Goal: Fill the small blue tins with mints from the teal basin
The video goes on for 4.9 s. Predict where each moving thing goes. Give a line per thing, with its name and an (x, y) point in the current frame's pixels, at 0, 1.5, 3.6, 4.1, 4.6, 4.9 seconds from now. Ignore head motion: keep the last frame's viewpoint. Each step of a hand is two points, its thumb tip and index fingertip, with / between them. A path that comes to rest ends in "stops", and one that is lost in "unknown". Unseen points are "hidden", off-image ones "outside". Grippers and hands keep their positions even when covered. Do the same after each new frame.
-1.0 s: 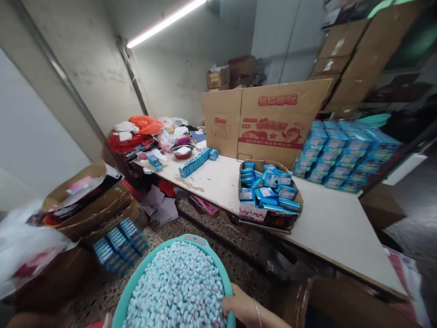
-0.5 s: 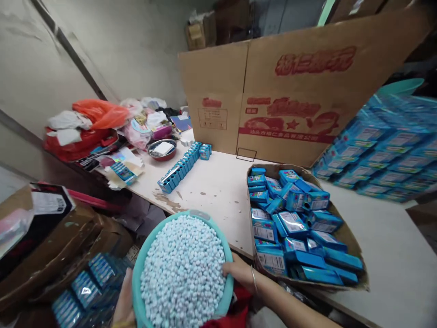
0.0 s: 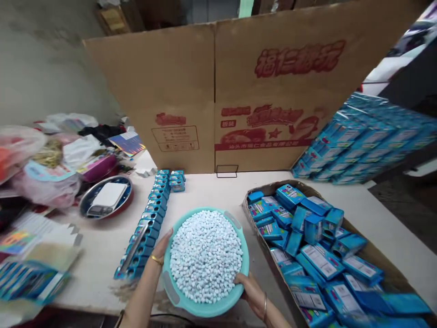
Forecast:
teal basin of mints: (206, 259) (216, 229) stops
small blue tin: hidden hidden hidden hidden (248, 257) (265, 246)
narrow metal scoop: (135, 248) (135, 248) (135, 248) (135, 255) (157, 237) (184, 246)
left hand: (177, 230)/(186, 225) (243, 193)/(243, 192) unknown
right hand: (238, 279)/(233, 269) (261, 209)/(262, 194) unknown

